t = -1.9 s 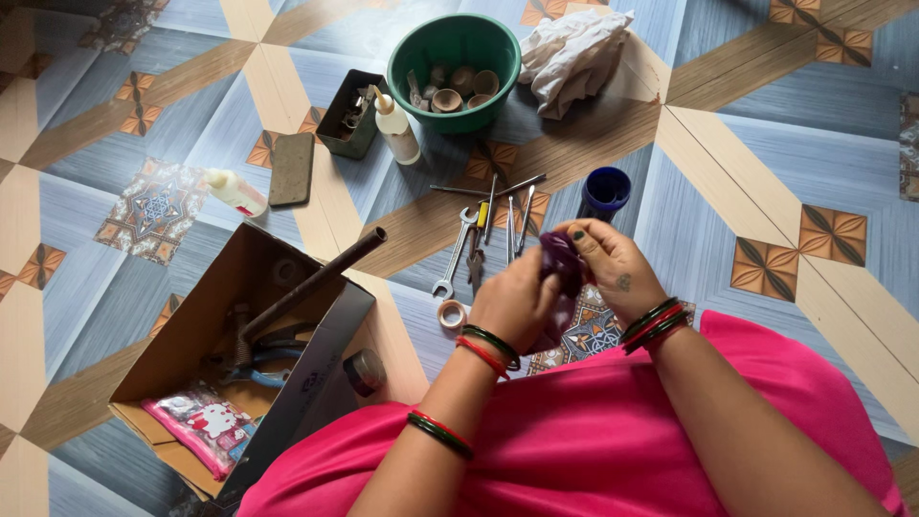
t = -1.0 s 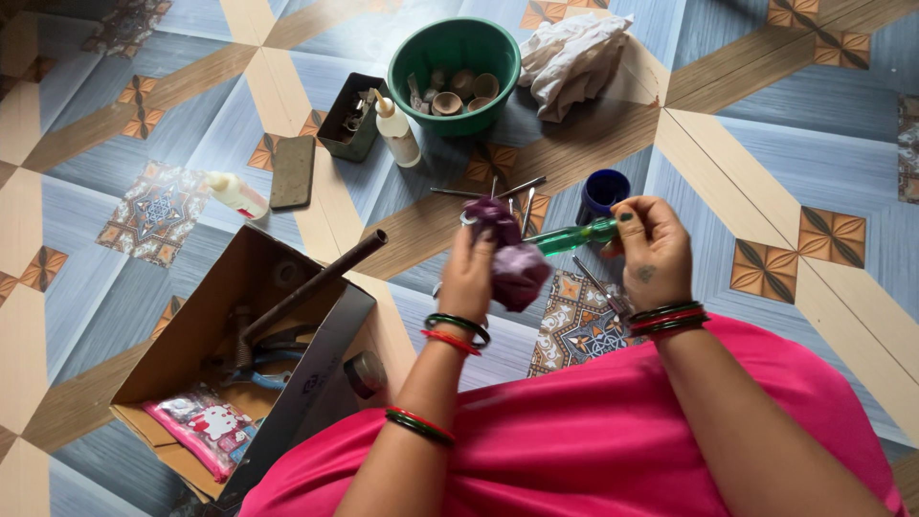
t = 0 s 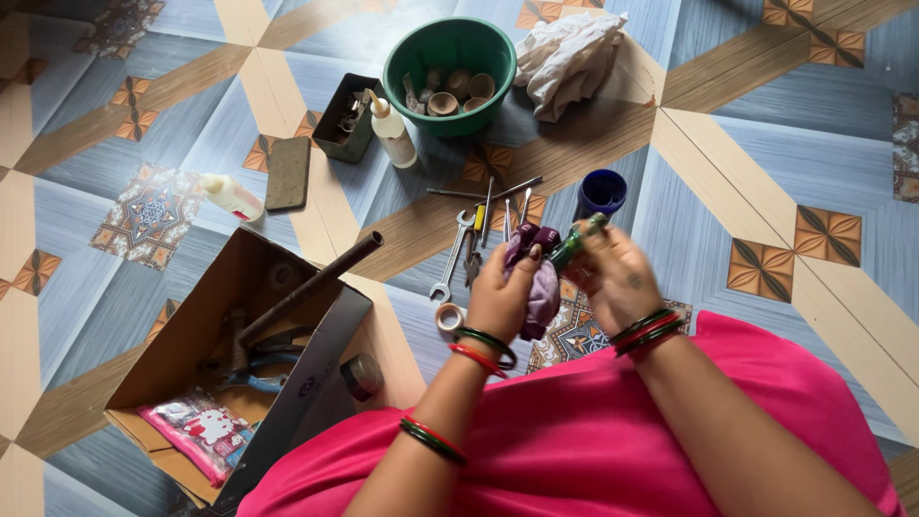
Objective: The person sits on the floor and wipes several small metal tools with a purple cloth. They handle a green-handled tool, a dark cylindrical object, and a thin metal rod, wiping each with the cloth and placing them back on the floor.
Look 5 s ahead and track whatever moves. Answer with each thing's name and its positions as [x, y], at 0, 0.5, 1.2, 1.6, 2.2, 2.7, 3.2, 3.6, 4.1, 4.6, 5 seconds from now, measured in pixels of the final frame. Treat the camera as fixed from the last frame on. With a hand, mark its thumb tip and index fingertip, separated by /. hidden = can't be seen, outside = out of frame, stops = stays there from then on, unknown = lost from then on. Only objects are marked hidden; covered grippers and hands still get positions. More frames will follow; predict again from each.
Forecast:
purple cloth: [536, 281] [513, 270] [507, 261] [506, 259] [499, 253] [496, 260] [512, 259] [518, 273] [459, 246] [551, 260] [469, 243]
green-handled screwdriver: [574, 244] [607, 209] [617, 178] [616, 181] [614, 186] stops
thin metal tester screwdriver: [604, 294] [604, 294] [604, 294] [604, 294] [604, 294] [603, 290] [566, 275] [542, 283] [507, 295] [516, 295] [524, 296]
left hand: [534, 255]/[531, 253] [505, 241]/[497, 250] [499, 232]/[490, 243] [497, 231]/[489, 243] [485, 225]/[483, 240] [483, 233]/[479, 243] [498, 242]/[495, 239] [500, 260]/[508, 253] [435, 239]/[450, 242] [555, 272]/[557, 253] [449, 232]/[435, 231]
right hand: [583, 233]/[575, 233] [618, 207]/[599, 212] [633, 174]/[625, 156] [626, 192]/[612, 180] [613, 193]/[621, 186] [621, 312]/[630, 301] [574, 271]/[563, 269] [540, 303]/[539, 315] [526, 309]/[525, 313] [554, 288]/[542, 271] [534, 303]/[525, 319]

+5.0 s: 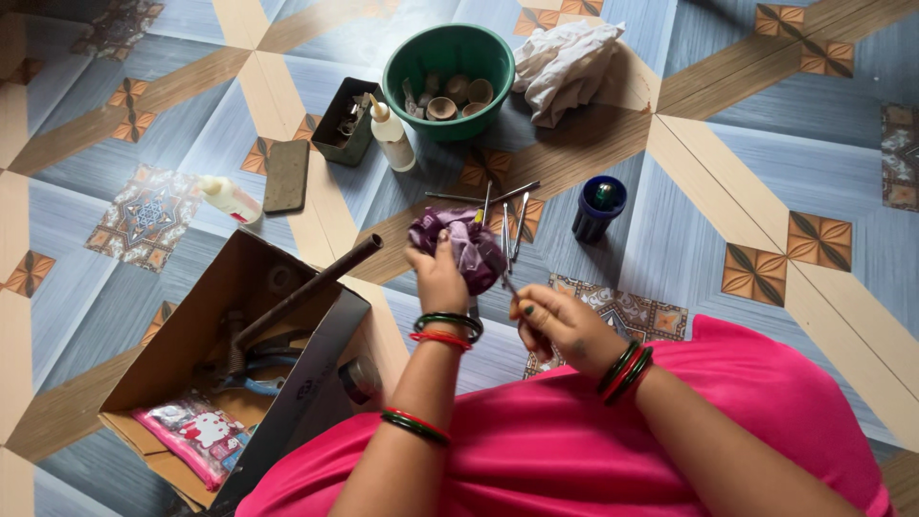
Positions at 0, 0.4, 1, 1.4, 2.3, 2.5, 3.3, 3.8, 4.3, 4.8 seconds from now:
purple cloth: [462, 246] [489, 260] [551, 290] [533, 314] [490, 282] [475, 256] [478, 254] [540, 272] [530, 303] [544, 290]
thin metal tester screwdriver: [517, 297] [552, 261] [577, 260] [565, 266] [586, 252] [580, 252] [549, 273] [583, 252] [563, 262] [584, 248]
left hand: [442, 234]/[428, 233] [472, 245]/[460, 232] [552, 270]/[536, 275] [532, 269]/[529, 270] [480, 252]/[475, 239] [457, 235]/[464, 223] [470, 242]/[452, 215] [530, 270]/[522, 250] [522, 255]/[527, 268] [539, 271]/[539, 263]
right hand: [526, 305]/[517, 321] [549, 273]/[537, 275] [565, 266]/[557, 265] [550, 280]/[544, 281] [588, 241]/[579, 250] [586, 244]/[574, 252] [565, 262]/[543, 272] [573, 252]/[558, 256] [564, 258]/[547, 268] [579, 246]/[564, 254]

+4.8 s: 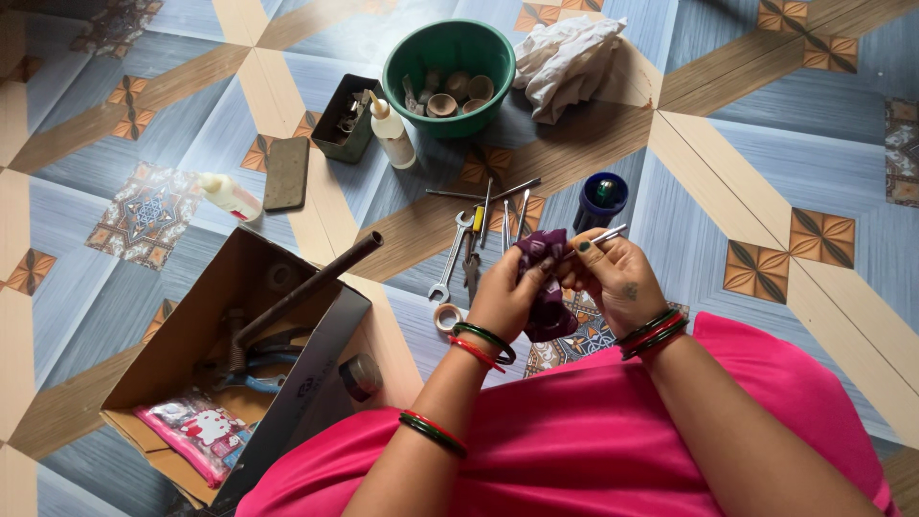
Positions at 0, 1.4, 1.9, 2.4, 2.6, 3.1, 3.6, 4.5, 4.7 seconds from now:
purple cloth: [547, 286] [525, 270] [494, 249] [539, 304] [533, 310] [541, 285] [524, 289] [533, 299] [531, 305]
thin metal tester screwdriver: [589, 243] [573, 251] [581, 249] [573, 253] [564, 258] [585, 243] [569, 253] stops
left hand: [543, 266]/[542, 259] [522, 250]/[501, 258] [488, 233]/[489, 227] [528, 255]/[525, 271] [517, 251]/[523, 272] [536, 264]/[540, 251] [518, 255]/[505, 262] [527, 254]/[534, 261] [520, 255]/[533, 267]
right hand: [583, 241]/[568, 250] [573, 245]/[554, 256] [593, 238]/[574, 245] [573, 250]/[556, 261] [563, 256]/[546, 267] [579, 243]/[562, 250] [572, 246]/[556, 256] stops

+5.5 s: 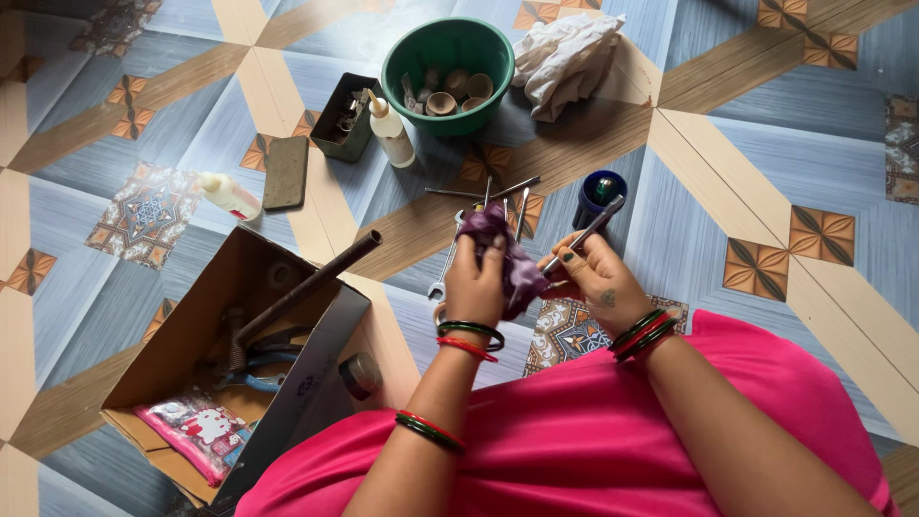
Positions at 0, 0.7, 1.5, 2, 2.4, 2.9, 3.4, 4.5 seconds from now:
purple cloth: [507, 260] [513, 253] [435, 238] [522, 251] [524, 273] [528, 272] [526, 274] [514, 260]
thin metal tester screwdriver: [582, 238] [520, 286] [547, 258] [564, 240] [549, 242] [573, 231] [553, 237] hidden
left hand: [499, 242]/[492, 245] [497, 251]/[506, 254] [425, 234]/[425, 219] [483, 243]/[502, 242] [505, 255]/[495, 237] [530, 264]/[510, 229] [525, 258]/[524, 250] [515, 257]/[526, 253]
right hand: [564, 249]/[555, 252] [525, 292]/[519, 308] [540, 291]/[543, 291] [560, 266]/[539, 261] [556, 267]/[532, 261] [576, 252]/[560, 252] [547, 275]/[532, 263] [529, 298]/[513, 262]

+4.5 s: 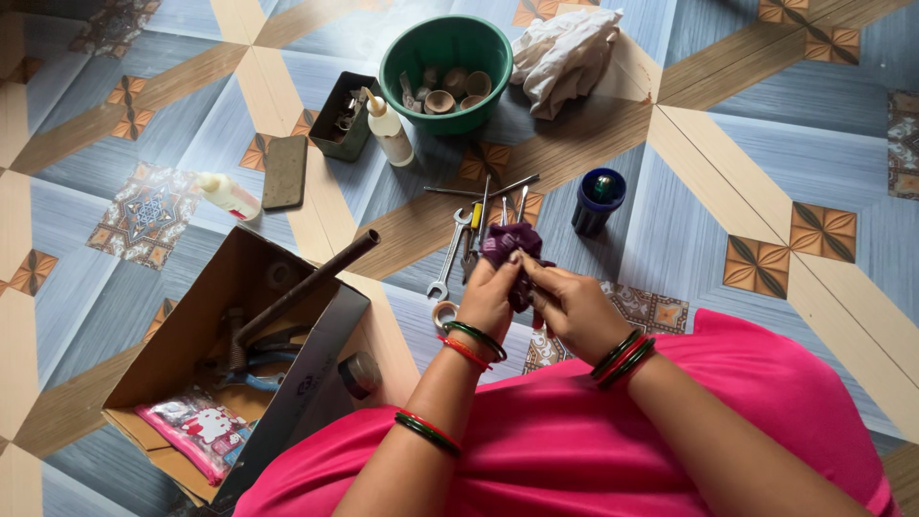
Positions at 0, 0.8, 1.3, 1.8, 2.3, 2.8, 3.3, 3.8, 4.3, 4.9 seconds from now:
purple cloth: [514, 258] [514, 250] [479, 236] [467, 236] [466, 237] [454, 230] [517, 252] [502, 240] [537, 247] [541, 266]
thin metal tester screwdriver: hidden hidden [516, 286] [506, 281] [508, 284] [509, 283] [538, 295] [520, 289] [550, 277] [564, 271]
left hand: [515, 255]/[526, 250] [510, 245]/[518, 230] [468, 226]/[477, 213] [462, 226]/[471, 215] [462, 227]/[471, 220] [447, 223]/[455, 207] [514, 239]/[523, 258] [495, 236]/[507, 218] [498, 237]/[533, 234] [535, 275]/[522, 270]
right hand: [529, 296]/[513, 261] [537, 277]/[525, 285] [527, 285]/[522, 300] [519, 296]/[516, 307] [516, 299]/[525, 310] [532, 288]/[530, 318] [539, 280]/[537, 302] [539, 293]/[534, 319] [558, 271]/[546, 295] [578, 243]/[565, 243]

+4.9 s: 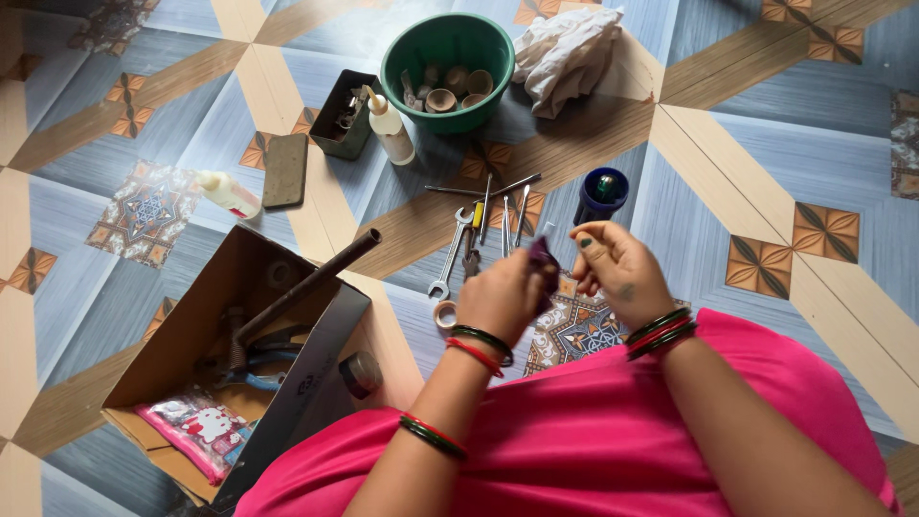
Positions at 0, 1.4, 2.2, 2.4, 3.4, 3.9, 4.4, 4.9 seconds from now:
purple cloth: [543, 266] [562, 259] [496, 254] [479, 240] [519, 254] [496, 255] [514, 248] [529, 248]
thin metal tester screwdriver: [566, 270] hidden [532, 277] [517, 288] hidden hidden hidden hidden
left hand: [536, 274]/[523, 269] [556, 277]/[552, 239] [482, 227]/[479, 246] [462, 226]/[464, 237] [495, 234]/[511, 221] [467, 240]/[484, 238] [485, 229]/[503, 216] [493, 238]/[512, 223]
right hand: [580, 242]/[567, 243] [591, 235]/[584, 243] [551, 276]/[551, 280] [537, 298]/[539, 308] [537, 291]/[534, 309] [519, 299]/[521, 313] [532, 293]/[530, 313] [552, 284]/[548, 304]

